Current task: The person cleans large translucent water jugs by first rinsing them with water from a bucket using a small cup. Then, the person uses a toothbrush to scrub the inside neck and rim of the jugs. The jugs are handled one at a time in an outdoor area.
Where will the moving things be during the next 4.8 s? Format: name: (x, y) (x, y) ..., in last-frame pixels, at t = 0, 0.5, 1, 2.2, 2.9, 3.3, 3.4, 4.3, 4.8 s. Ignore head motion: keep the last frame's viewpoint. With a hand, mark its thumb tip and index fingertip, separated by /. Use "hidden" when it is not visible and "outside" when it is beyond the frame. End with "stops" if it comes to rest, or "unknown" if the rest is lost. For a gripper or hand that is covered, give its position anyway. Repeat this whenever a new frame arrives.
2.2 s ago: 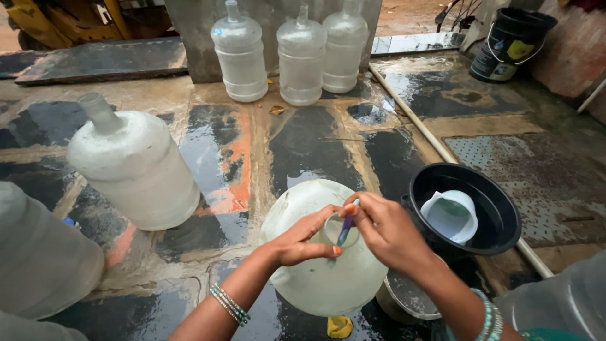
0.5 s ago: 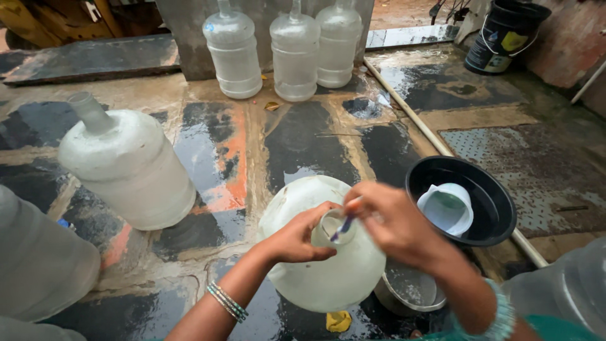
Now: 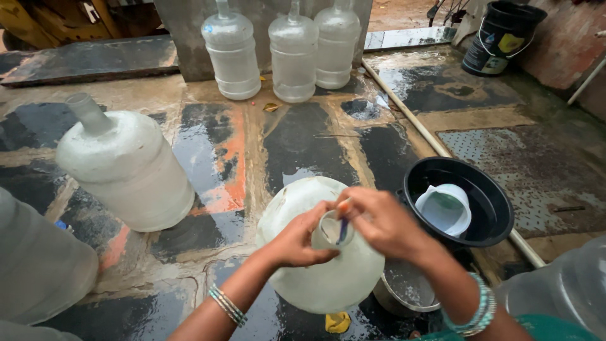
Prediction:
purple and teal toothbrush: (344, 225) (342, 224) (342, 226) (358, 219) (381, 234) (401, 228) (394, 228) (397, 237) (404, 236)
large translucent water jug: (320, 246) (320, 243) (321, 245) (328, 231) (331, 246) stops
left hand: (335, 254)/(338, 214) (337, 250)/(334, 201) (337, 253)/(340, 211) (350, 241)/(335, 203) (351, 253)/(342, 215) (349, 254)/(341, 217) (349, 255)/(341, 217) (349, 253)/(339, 218) (353, 258)/(346, 222)
right hand: (347, 203)/(345, 211) (346, 206)/(347, 211) (343, 209)/(347, 214) (365, 205)/(362, 207) (395, 225)/(393, 230) (415, 210)/(404, 218) (409, 215)/(400, 222) (414, 231)/(409, 241) (418, 224)/(412, 236)

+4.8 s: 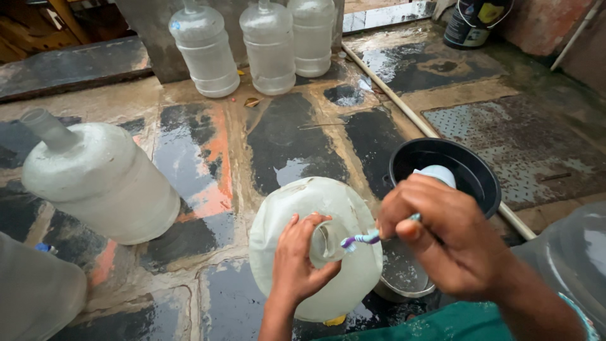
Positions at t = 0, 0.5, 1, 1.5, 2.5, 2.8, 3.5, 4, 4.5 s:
purple and teal toothbrush: (378, 235) (372, 234) (363, 236) (360, 234) (348, 233) (339, 236) (362, 215) (324, 198) (317, 206)
large translucent water jug: (315, 250) (315, 248) (316, 249) (315, 249) (316, 247) (317, 249) (319, 240) (308, 232) (304, 232)
left hand: (335, 257)/(325, 221) (335, 255)/(324, 218) (335, 256)/(324, 218) (335, 256)/(325, 219) (346, 254)/(324, 214) (339, 254)/(328, 212) (330, 248)/(334, 204) (315, 237)/(319, 199) (318, 237)/(315, 199)
right hand: (390, 222)/(386, 234) (395, 227)/(389, 235) (381, 231)/(376, 240) (376, 232)/(372, 239) (359, 232)/(359, 235) (339, 228)/(345, 229) (382, 193)/(377, 208) (325, 181)/(332, 195) (317, 189)/(325, 199)

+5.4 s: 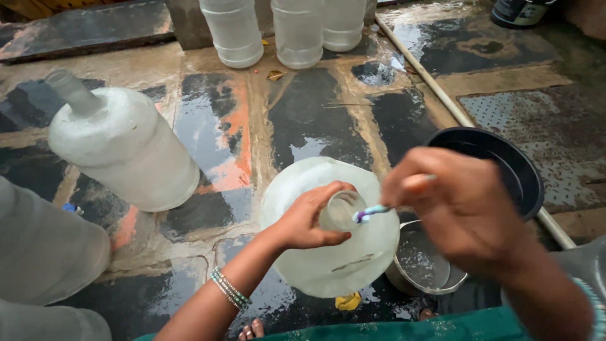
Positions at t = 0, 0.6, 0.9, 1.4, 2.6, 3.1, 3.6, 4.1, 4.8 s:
purple and teal toothbrush: (383, 207) (354, 223) (355, 216) (359, 216) (389, 206) (405, 199) (397, 196) (389, 192) (344, 218)
large translucent water jug: (329, 227) (327, 232) (329, 233) (331, 232) (332, 232) (329, 232) (329, 231) (324, 224) (316, 230)
left hand: (346, 237)/(352, 194) (349, 243)/(355, 200) (348, 243)/(355, 198) (349, 242)/(355, 192) (349, 243)/(358, 199) (349, 243)/(359, 197) (349, 241)/(360, 195) (355, 225)/(343, 182) (342, 239)/(348, 195)
right hand: (402, 185)/(392, 201) (354, 204)/(361, 211) (366, 199)/(367, 206) (370, 199)/(367, 205) (410, 182)/(400, 199) (443, 177)/(427, 196) (421, 180)/(407, 192) (403, 180)/(405, 191) (350, 206)/(357, 204)

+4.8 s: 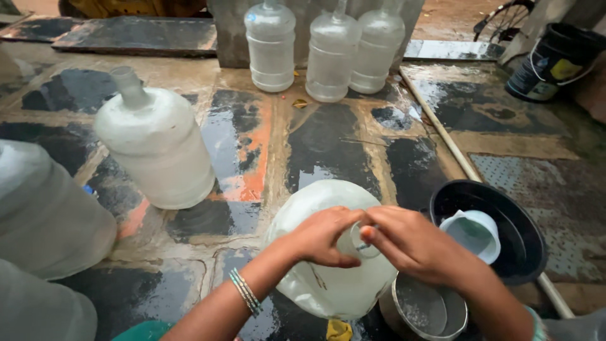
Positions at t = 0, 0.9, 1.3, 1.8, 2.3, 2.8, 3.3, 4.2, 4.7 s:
purple and teal toothbrush: (365, 242) (406, 242) (402, 236) (401, 231) (393, 238) (380, 237) (378, 246) (364, 249) (366, 246)
large translucent water jug: (332, 250) (336, 249) (337, 251) (334, 251) (338, 252) (336, 246) (342, 252) (342, 252) (344, 241)
left hand: (356, 263)/(368, 223) (360, 265)/(369, 229) (359, 266)/(368, 232) (355, 268)/(369, 233) (368, 283)/(369, 223) (359, 258)/(361, 214) (346, 272)/(371, 237) (345, 268)/(372, 231) (366, 263)/(364, 217)
right hand: (373, 232)/(377, 232) (417, 228)/(410, 236) (426, 227)/(418, 235) (424, 210)/(416, 224) (408, 226)/(403, 233) (392, 232)/(392, 233) (386, 237)/(387, 237) (363, 241)/(367, 240) (365, 235)/(363, 227)

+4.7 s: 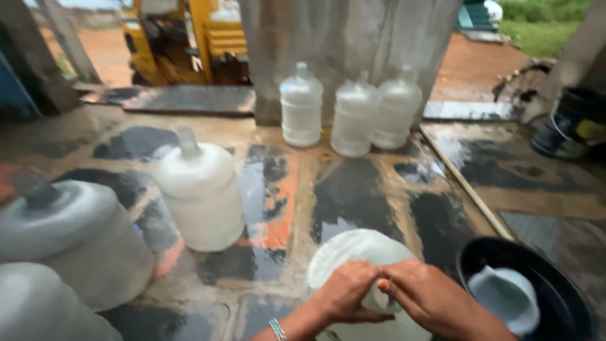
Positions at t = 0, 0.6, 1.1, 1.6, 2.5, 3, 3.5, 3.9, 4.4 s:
purple and teal toothbrush: (389, 298) (391, 299) (383, 285) (413, 285) (398, 283) (383, 283) (387, 291) (377, 295) (381, 293)
large translucent water jug: (368, 293) (351, 287) (356, 293) (360, 301) (361, 298) (360, 293) (357, 300) (358, 301) (360, 303)
left hand: (390, 318)/(388, 270) (373, 320)/(386, 278) (374, 321)/(391, 278) (373, 315)/(384, 276) (371, 313)/(380, 275) (372, 310)/(379, 270) (370, 319)/(381, 279) stops
right hand: (388, 286)/(386, 280) (395, 283)/(394, 283) (386, 274)/(386, 276) (432, 274)/(424, 273) (405, 271)/(401, 270) (385, 275)/(387, 275) (396, 280)/(391, 276) (380, 285)/(380, 282) (384, 281)/(384, 281)

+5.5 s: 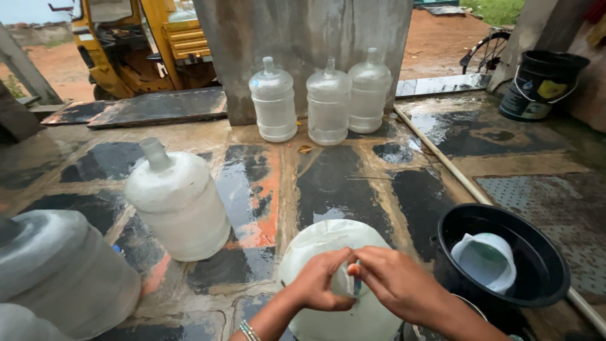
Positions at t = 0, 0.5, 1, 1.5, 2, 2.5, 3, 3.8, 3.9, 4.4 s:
purple and teal toothbrush: (357, 280) (357, 279) (356, 274) (355, 272) (351, 274) (359, 270) (362, 277) (382, 267) (389, 273) (388, 261)
left hand: (351, 300)/(352, 268) (361, 294)/(349, 249) (347, 300)/(353, 260) (356, 293)/(351, 249) (352, 294)/(349, 259) (359, 297)/(349, 252) (354, 305)/(354, 257) (358, 301)/(358, 261) (360, 301)/(358, 261) (362, 304)/(358, 257)
right hand: (356, 269)/(357, 267) (357, 272)/(358, 270) (358, 261)/(360, 262) (363, 263)/(362, 262) (357, 266)/(358, 263) (367, 260)/(367, 259) (369, 268)/(369, 267) (393, 253)/(387, 258) (400, 260)/(395, 264) (398, 240)/(394, 247)

